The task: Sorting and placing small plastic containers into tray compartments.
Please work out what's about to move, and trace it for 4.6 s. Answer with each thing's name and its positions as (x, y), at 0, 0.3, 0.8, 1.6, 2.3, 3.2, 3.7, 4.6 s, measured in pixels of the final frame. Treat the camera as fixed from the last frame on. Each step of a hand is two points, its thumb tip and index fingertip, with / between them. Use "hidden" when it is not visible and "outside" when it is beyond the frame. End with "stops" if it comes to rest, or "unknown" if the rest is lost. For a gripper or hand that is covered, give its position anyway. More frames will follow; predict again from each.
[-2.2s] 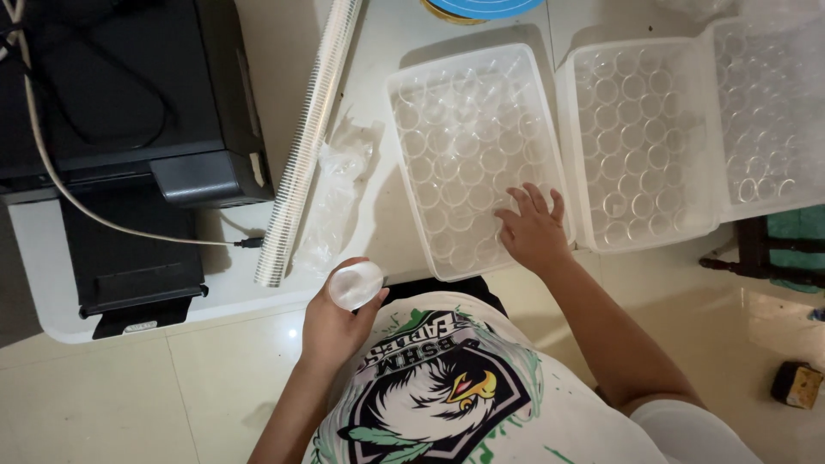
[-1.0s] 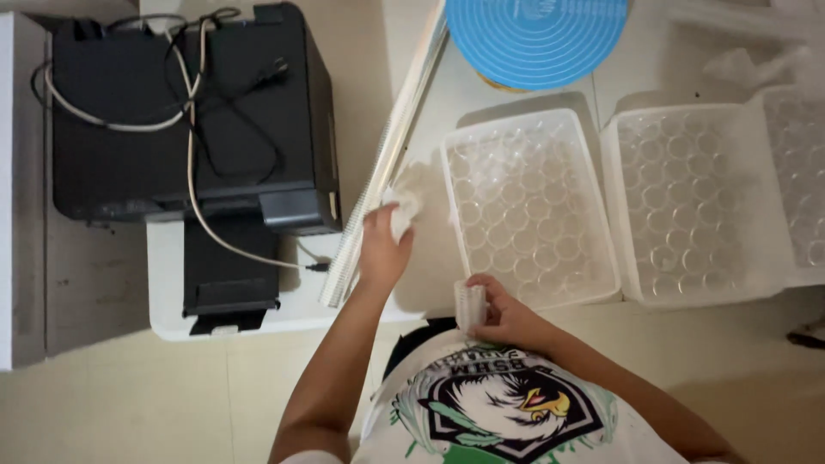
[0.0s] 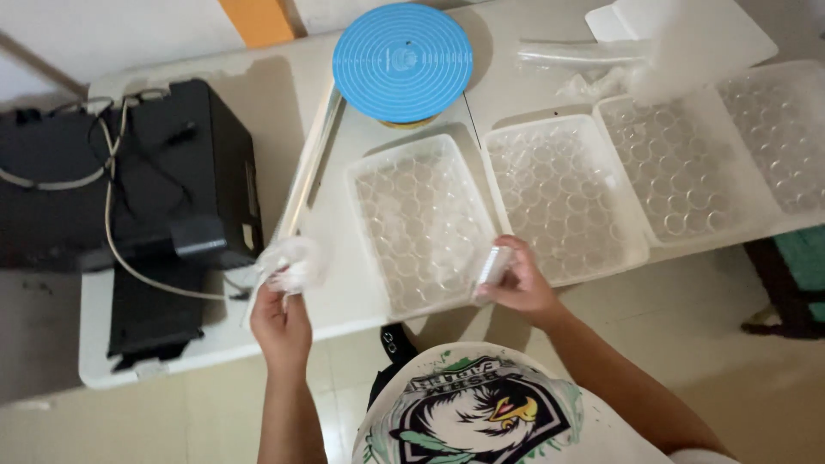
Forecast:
stack of small clear plastic cups: (492, 271) (536, 328) (654, 250) outside (739, 121) outside outside outside
crumpled clear plastic wrapper: (290, 264) (480, 292) (520, 90) (523, 79) (523, 79) hidden hidden hidden
clear plastic sleeve bag: (593, 85) (593, 85) (593, 85) (575, 81) (656, 173) outside outside outside
left hand: (299, 287)/(298, 276) (462, 315)/(465, 292) (540, 137)/(523, 103) (608, 80)/(614, 70) (671, 170)/(663, 159) outside outside outside
right hand: (484, 296)/(495, 244) (544, 356)/(528, 289) (643, 262)/(668, 225) outside (712, 162)/(772, 95) outside outside outside

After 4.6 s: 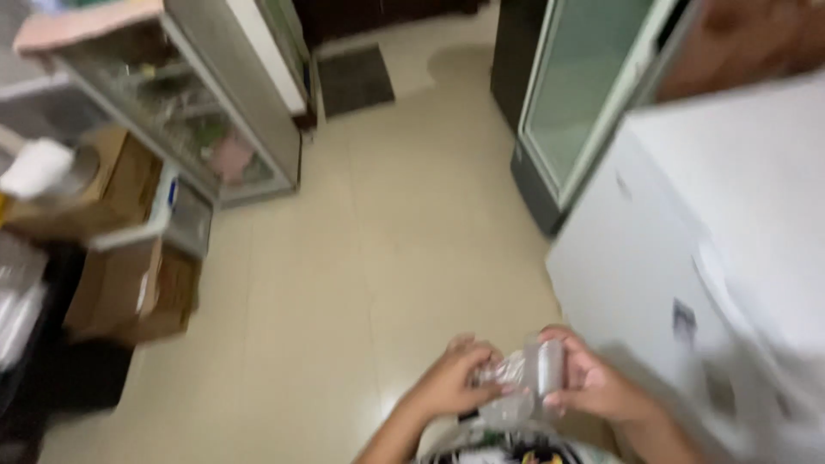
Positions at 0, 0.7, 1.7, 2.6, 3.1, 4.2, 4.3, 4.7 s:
stack of small clear plastic cups: (550, 370) (387, 91) outside outside outside outside outside outside
clear plastic sleeve bag: (507, 391) (341, 58) outside outside outside outside outside outside
left hand: (504, 396)/(495, 377) (352, 100)/(351, 96) outside outside outside outside stops
right hand: (548, 403)/(539, 339) (390, 103)/(380, 82) outside outside outside outside outside outside

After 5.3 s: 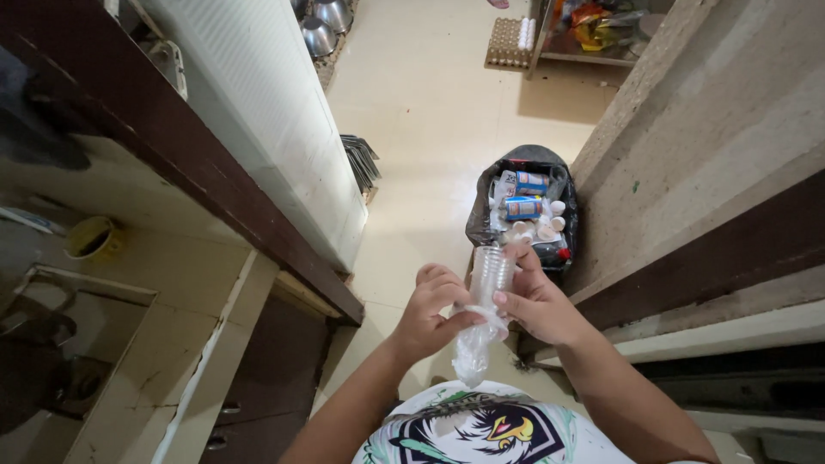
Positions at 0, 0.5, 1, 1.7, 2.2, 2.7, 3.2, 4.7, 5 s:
stack of small clear plastic cups: (490, 284) (493, 273) (495, 266) (475, 272) (463, 291) (453, 307) (561, 411) outside hidden
clear plastic sleeve bag: (474, 345) (491, 327) (487, 320) (474, 325) (460, 345) (437, 343) (542, 423) outside hidden
left hand: (486, 323)/(470, 312) (460, 305)/(458, 286) (468, 314)/(466, 286) (439, 277)/(476, 278) (448, 296)/(470, 285) (458, 272)/(484, 270) (560, 392)/(574, 404) unknown
right hand: (497, 297)/(502, 257) (495, 309)/(497, 238) (500, 290)/(497, 229) (487, 297)/(488, 240) (477, 303)/(475, 273) (441, 326)/(465, 294) (606, 425)/(596, 415) outside unknown

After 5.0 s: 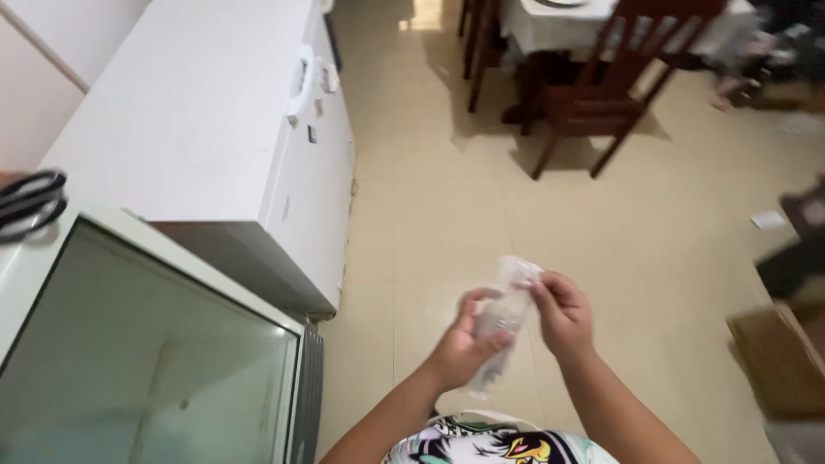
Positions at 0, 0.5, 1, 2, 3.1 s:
stack of small clear plastic cups: (495, 339) (464, 113) (480, 21) outside outside
clear plastic sleeve bag: (503, 325) (464, 106) (481, 19) outside outside
left hand: (509, 337)/(503, 305) (469, 89)/(465, 89) (490, 13)/(483, 21) outside outside
right hand: (534, 292)/(527, 289) (472, 105)/(474, 93) (486, 10)/outside outside outside

